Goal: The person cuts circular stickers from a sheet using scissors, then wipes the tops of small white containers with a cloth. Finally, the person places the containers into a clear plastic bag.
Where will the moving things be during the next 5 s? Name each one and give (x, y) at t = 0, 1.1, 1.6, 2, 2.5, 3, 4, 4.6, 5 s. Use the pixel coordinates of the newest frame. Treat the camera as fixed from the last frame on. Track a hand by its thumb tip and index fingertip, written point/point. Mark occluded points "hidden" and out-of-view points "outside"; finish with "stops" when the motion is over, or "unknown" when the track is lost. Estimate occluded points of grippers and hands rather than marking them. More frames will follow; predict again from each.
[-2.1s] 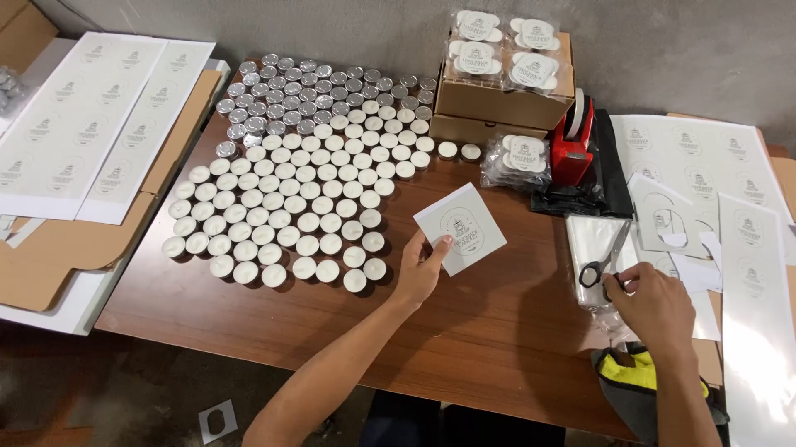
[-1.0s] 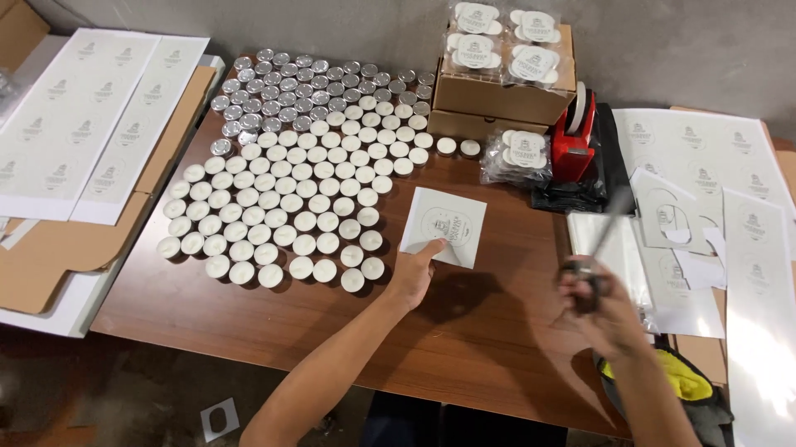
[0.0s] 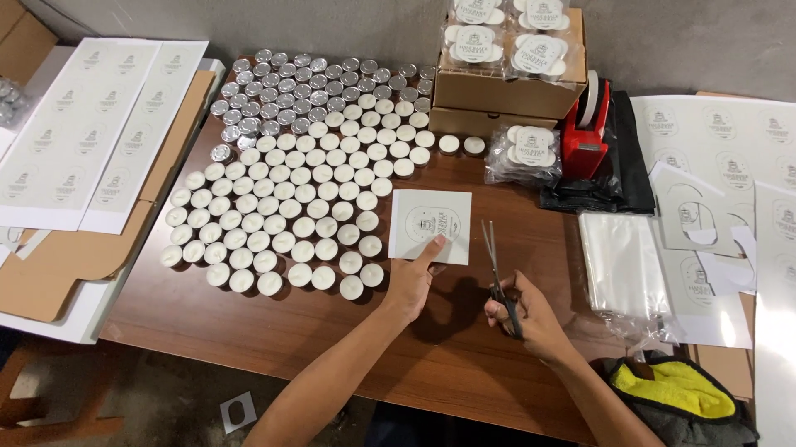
square printed sticker sheet: (430, 226) (453, 243) (457, 247) (461, 250) (464, 252) stops
left hand: (450, 236)/(435, 223) (470, 270)/(455, 238) (475, 274)/(467, 245) (476, 277)/(471, 253) (481, 278)/(474, 253) (481, 281)/(476, 256) (478, 281)/(475, 255) (475, 287)/(474, 259) (474, 286)/(473, 250)
right hand: (486, 302)/(493, 295) (483, 308)/(492, 304) (485, 306)/(496, 302) (487, 304)/(498, 300) (488, 303)/(500, 301) (490, 303)/(503, 301) (494, 308)/(505, 299) (495, 318)/(509, 301) (495, 317)/(508, 301)

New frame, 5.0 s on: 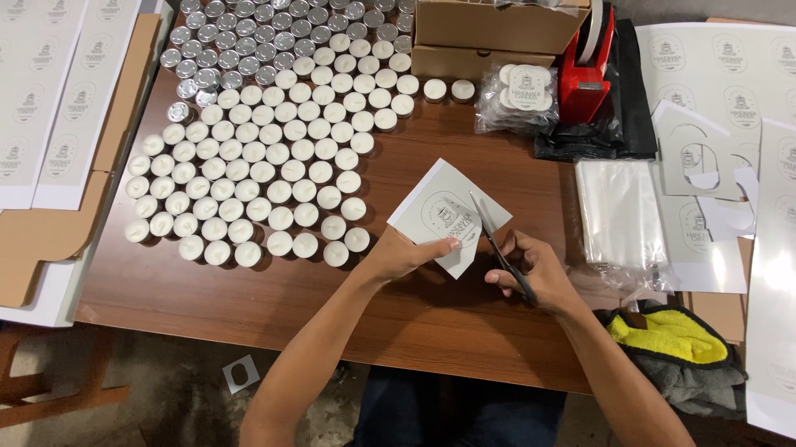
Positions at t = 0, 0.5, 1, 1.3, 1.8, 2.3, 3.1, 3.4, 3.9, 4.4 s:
left hand: (461, 248)/(460, 209) (475, 219)/(469, 217) (469, 223)/(461, 229) (473, 230)/(465, 233) (470, 234)/(464, 230) (474, 237)/(467, 231) (484, 246)/(477, 235) (481, 245)/(475, 234) (474, 248)/(472, 234) (471, 253)/(469, 238)

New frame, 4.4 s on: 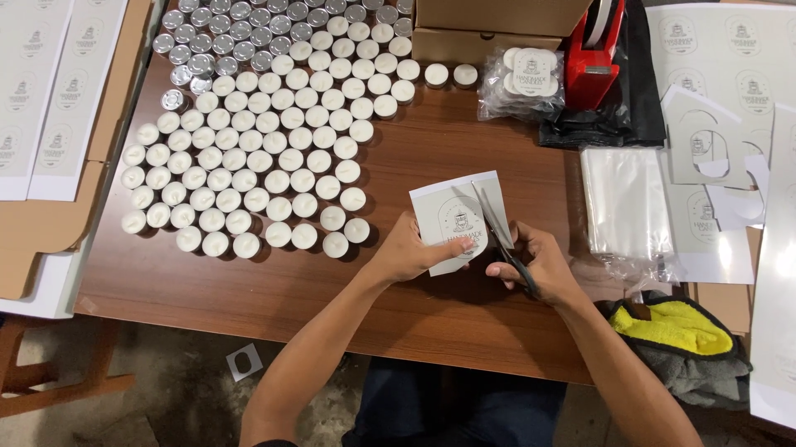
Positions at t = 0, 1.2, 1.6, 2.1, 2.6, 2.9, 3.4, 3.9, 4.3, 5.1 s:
left hand: (473, 245)/(471, 230) (464, 227)/(461, 222) (463, 229)/(462, 221) (463, 229)/(462, 219) (467, 231)/(466, 222) (464, 232)/(463, 223) (461, 234)/(462, 225) (460, 239)/(461, 230) (459, 239)/(460, 231) (456, 246)/(455, 237)
right hand: (485, 270)/(508, 256) (486, 274)/(504, 254) (488, 274)/(506, 255) (489, 275)/(507, 254) (488, 272)/(509, 253) (488, 274)/(509, 256) (492, 279)/(513, 257) (494, 278)/(516, 257) (494, 280)/(515, 257) (502, 284)/(519, 259)

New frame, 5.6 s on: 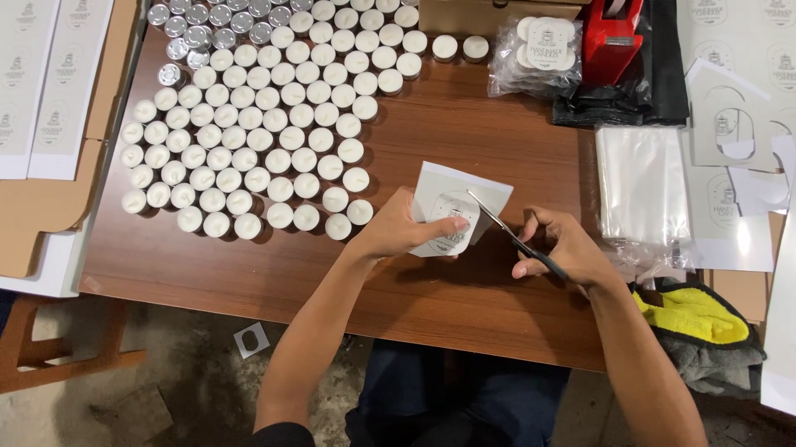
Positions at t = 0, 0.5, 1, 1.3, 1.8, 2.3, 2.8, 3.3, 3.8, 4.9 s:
square printed sticker sheet: (455, 209) (459, 217) (461, 219) (462, 216) (461, 218) (460, 221) (459, 218) (456, 182) (449, 187) (452, 191)
black-handled scissors: (512, 235) (511, 237) (512, 238) (512, 236) (510, 237) (511, 239) (510, 238) (497, 227) stops
left hand: (464, 225)/(465, 218) (470, 234)/(471, 229) (469, 232)/(470, 229) (468, 232)/(470, 228) (466, 232)/(468, 232) (467, 234)/(466, 234) (468, 232)/(468, 230) (479, 200)/(470, 198) (472, 199)/(464, 196) (478, 206)/(472, 208)
right hand: (509, 274)/(520, 241) (510, 276)/(521, 244) (511, 272)/(525, 243) (510, 277)/(522, 245) (508, 274)/(521, 245) (507, 277)/(526, 247) (508, 274)/(527, 248) (483, 253)/(509, 239) stops

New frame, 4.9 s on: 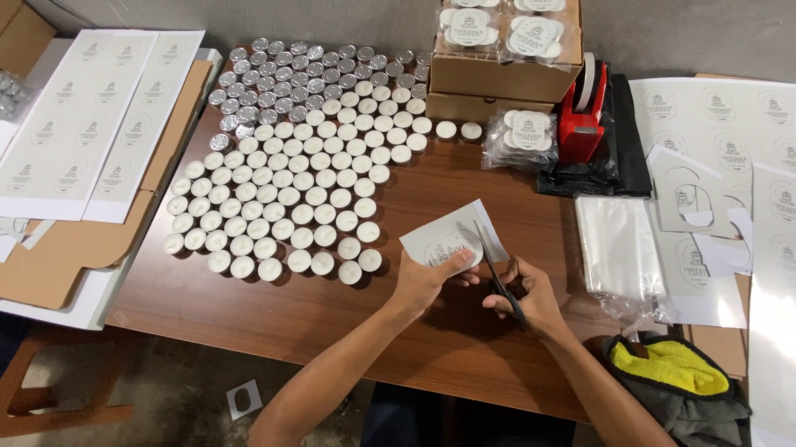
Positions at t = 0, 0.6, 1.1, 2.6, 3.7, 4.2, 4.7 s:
left hand: (474, 252)/(470, 254) (473, 255)/(468, 255) (472, 257)/(468, 257) (473, 263)/(470, 259) (474, 271)/(469, 267) (472, 273)/(466, 268) (462, 256)/(455, 259)

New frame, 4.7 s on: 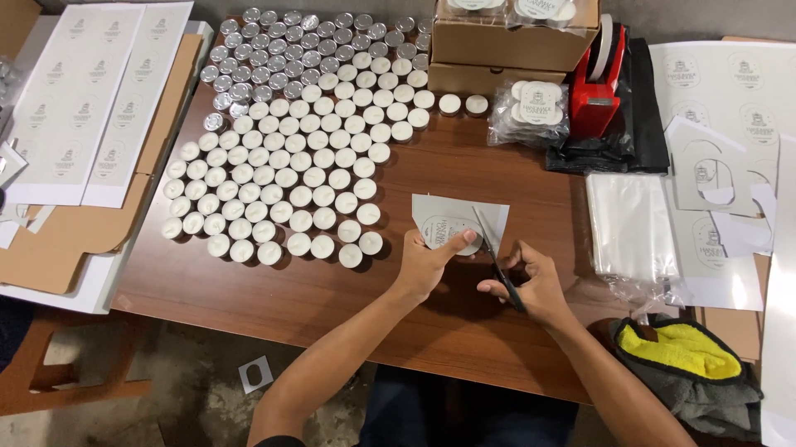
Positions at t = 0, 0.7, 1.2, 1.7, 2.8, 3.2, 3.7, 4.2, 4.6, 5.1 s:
left hand: (465, 239)/(458, 243) (477, 239)/(470, 240) (477, 243)/(471, 243) (476, 243)/(470, 246) (468, 252)/(461, 249) (478, 232)/(470, 231) (476, 230)/(470, 236) (472, 233)/(468, 236) (460, 231)/(459, 236) (464, 228)/(468, 239)

